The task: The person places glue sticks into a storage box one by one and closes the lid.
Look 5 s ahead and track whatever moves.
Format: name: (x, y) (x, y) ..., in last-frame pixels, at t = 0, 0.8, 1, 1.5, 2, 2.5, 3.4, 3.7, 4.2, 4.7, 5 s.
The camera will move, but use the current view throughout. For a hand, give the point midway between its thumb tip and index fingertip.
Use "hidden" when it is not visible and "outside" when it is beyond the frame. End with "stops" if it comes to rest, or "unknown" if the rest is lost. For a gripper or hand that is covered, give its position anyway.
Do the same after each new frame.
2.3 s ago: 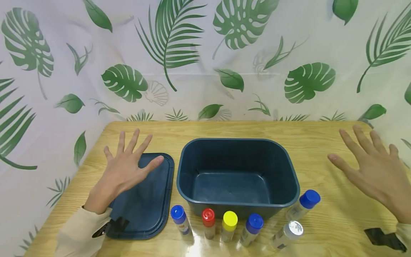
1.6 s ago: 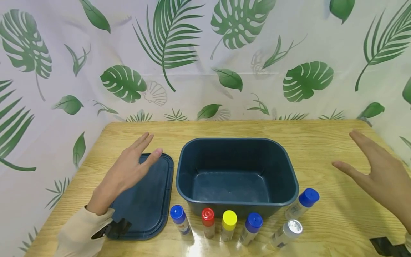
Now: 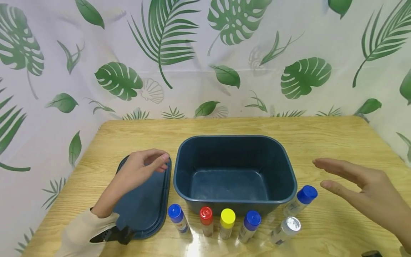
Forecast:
glue stick with blue cap: (299, 202) (299, 202) (299, 202) (299, 202) (299, 202) (299, 202) (308, 194) (311, 190) (314, 184) (315, 182) (315, 180)
left hand: (178, 154) (186, 163) (185, 162) (186, 166) stops
right hand: (316, 168) (305, 184) (304, 186) (301, 187) (301, 188) (302, 188) (311, 180) (313, 176) (315, 171) (317, 168) (317, 167)

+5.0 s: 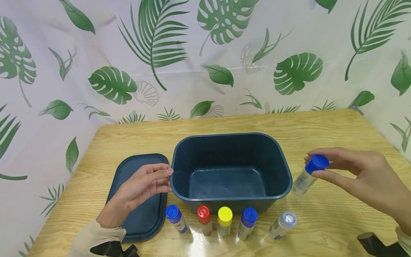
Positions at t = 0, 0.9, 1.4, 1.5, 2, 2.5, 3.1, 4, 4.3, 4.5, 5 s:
glue stick with blue cap: (309, 175) (309, 171) (310, 168) (310, 168) (309, 165) (310, 162) (314, 157) (312, 147) (311, 145) (311, 144) (310, 140)
right hand: (310, 162) (310, 156) (310, 155) (309, 154) (309, 153) (310, 150) (314, 145) (313, 134) (313, 132) (313, 132) (313, 129)

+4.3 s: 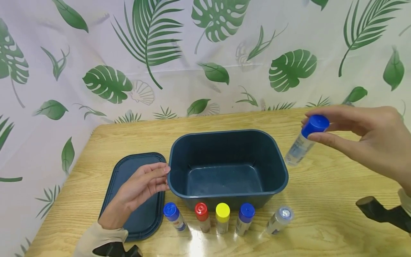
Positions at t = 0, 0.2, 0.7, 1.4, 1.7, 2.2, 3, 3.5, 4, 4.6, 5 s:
glue stick with blue cap: (306, 141) (306, 140) (305, 136) (298, 136) (295, 136) (289, 136) (282, 136) (278, 137) (274, 140) (271, 142) (269, 144)
right hand: (308, 128) (307, 128) (307, 125) (301, 126) (298, 126) (293, 124) (284, 125) (280, 128) (276, 130) (273, 133) (270, 134)

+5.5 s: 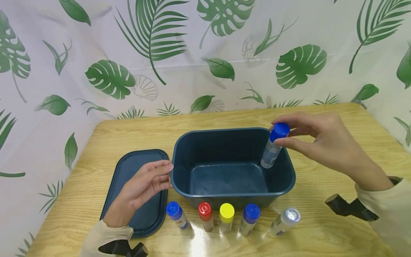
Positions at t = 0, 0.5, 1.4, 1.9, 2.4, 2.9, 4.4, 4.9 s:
glue stick with blue cap: (274, 146) (272, 147) (269, 147) (268, 148) (265, 148) (263, 149) (260, 152) (256, 154)
right hand: (276, 135) (274, 136) (271, 137) (269, 138) (266, 139) (264, 140) (259, 143) (255, 146)

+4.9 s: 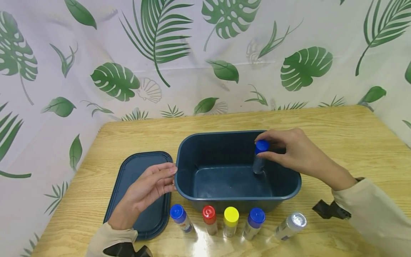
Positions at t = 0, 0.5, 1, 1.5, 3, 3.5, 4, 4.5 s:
right hand: (260, 148) (257, 151) (258, 151) (257, 151) (280, 147) (296, 171) (305, 199) (300, 212)

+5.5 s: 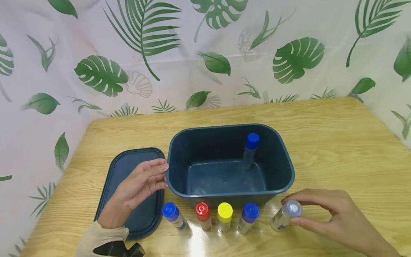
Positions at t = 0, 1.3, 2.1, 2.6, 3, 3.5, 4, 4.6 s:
glue stick with clear cap: (285, 216) (296, 204) (305, 193) (309, 188) (310, 184) (311, 181) (309, 177) (304, 171)
right hand: (288, 203) (296, 191) (307, 182) (311, 177) (312, 174) (312, 169) (316, 165) (311, 158)

